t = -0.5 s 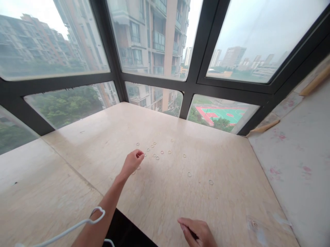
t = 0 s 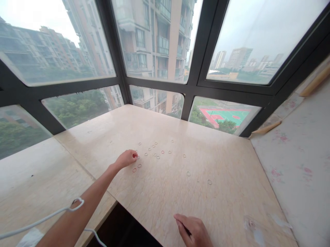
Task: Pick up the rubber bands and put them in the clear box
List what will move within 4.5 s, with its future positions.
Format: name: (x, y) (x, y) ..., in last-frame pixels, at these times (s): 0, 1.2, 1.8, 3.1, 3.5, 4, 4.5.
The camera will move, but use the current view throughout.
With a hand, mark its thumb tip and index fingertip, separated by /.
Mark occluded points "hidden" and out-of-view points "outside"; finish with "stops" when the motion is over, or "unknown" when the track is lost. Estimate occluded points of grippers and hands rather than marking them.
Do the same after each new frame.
dark red rubber band: hidden (137, 162) (179, 169) (277, 231) (275, 232) hidden hidden
left hand: (136, 158)/(137, 159) (135, 162)/(135, 163) (176, 168)/(176, 169) (270, 224)/(271, 225) (229, 196)/(229, 199) (197, 189)/(192, 191) (194, 178)/(189, 184)
right hand: (180, 222)/(173, 220) (179, 222)/(172, 220) (178, 222)/(173, 222) (174, 226)/(169, 219) (171, 229)/(168, 222) (187, 202)/(181, 203) (157, 168)/(153, 167)

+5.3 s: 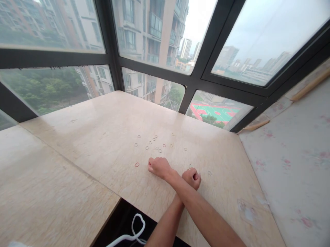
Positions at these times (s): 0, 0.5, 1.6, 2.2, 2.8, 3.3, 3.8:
dark brown rubber band: (149, 165) (194, 171) hidden hidden hidden hidden hidden
red rubber band: (137, 165) (137, 165) (137, 165) (137, 165) (138, 165) (164, 175) (252, 201)
left hand: (197, 177)/(193, 179) (200, 176)/(195, 180) (202, 174)/(194, 178) (153, 167)/(150, 166) (139, 166)/(137, 169) (166, 176)/(163, 178) (253, 201)/(256, 204)
right hand: (151, 165)/(151, 166) (196, 172)/(194, 175) (269, 229)/(261, 226) unknown

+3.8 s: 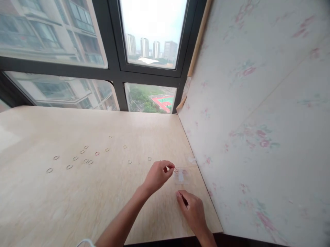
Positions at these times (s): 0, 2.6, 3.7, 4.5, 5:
red rubber band: (97, 153) (129, 155) (184, 169) hidden hidden
left hand: (172, 169)/(175, 170) (122, 153)/(121, 155) (181, 167)/(182, 170) (124, 174)/(126, 172) (121, 172)/(122, 173)
right hand: (179, 192)/(177, 198) (176, 195)/(177, 198) (179, 192)/(177, 200) (127, 180)/(128, 184) (56, 155)/(58, 158)

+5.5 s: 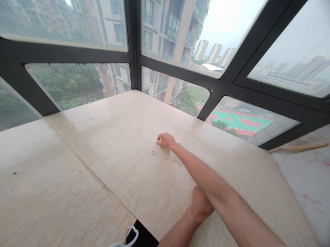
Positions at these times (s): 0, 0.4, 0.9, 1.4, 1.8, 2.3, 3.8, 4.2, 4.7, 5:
dark rubber band: (157, 143) (161, 147) (190, 161) outside outside hidden hidden hidden hidden hidden
green rubber band: (241, 198) (241, 198) (241, 198) (241, 198) (241, 198) (241, 198) (244, 210) outside outside hidden
left hand: (221, 194)/(217, 192) (219, 193)/(217, 193) (212, 191)/(211, 195) (217, 189)/(211, 192) (220, 195)/(214, 198) (219, 191)/(214, 195) (244, 210)/(242, 209) outside outside outside
right hand: (157, 142)/(159, 142) (161, 148)/(163, 148) (188, 162)/(188, 162) outside outside outside outside outside outside outside

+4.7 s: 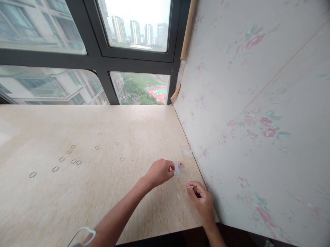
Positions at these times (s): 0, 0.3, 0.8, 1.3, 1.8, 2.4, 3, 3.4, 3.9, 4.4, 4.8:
pale green rubber band: (122, 158) (122, 158) (122, 158) (123, 160) (134, 161) (174, 171) hidden hidden hidden hidden hidden
green rubber band: (79, 162) (79, 162) (79, 162) (79, 162) (79, 162) (79, 162) (79, 162) (79, 162) (79, 165) (80, 168) (127, 164)
left hand: (171, 171)/(173, 173) (158, 172)/(158, 174) (141, 196)/(141, 200) (140, 199)/(137, 204) (140, 198)/(136, 203) (141, 193)/(136, 201) (139, 192)/(132, 201) (86, 174)/(85, 169) (76, 166)/(78, 167) (76, 168)/(77, 170) (121, 168)/(123, 170)
right hand: (188, 186)/(187, 189) (188, 187)/(188, 189) (134, 175)/(135, 172) (124, 159)/(125, 159) (134, 161)/(135, 163) (176, 172)/(176, 176) (170, 186)/(170, 190) (158, 198)/(159, 196) unknown

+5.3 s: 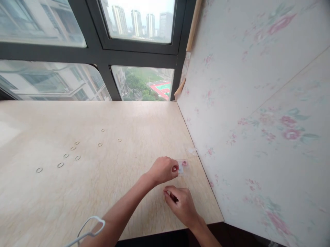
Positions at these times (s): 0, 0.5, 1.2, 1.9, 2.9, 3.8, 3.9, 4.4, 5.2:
olive rubber band: (78, 157) (78, 157) (78, 157) (78, 157) (80, 161) (127, 156) (138, 159) (179, 166) hidden
left hand: (173, 171)/(175, 174) (174, 170)/(173, 175) (161, 169)/(163, 172) (123, 184)/(125, 187) (120, 184)/(117, 190) (120, 180)/(126, 180) (120, 180)/(126, 181) (122, 178)/(126, 179) (122, 177)/(125, 178)
right hand: (167, 192)/(164, 193) (168, 192)/(165, 194) (168, 191)/(165, 192) (101, 173)/(102, 171) (78, 161)/(84, 160) (122, 158)/(130, 159) (134, 161)/(141, 161) (178, 166)/(180, 169) (162, 200)/(163, 198)

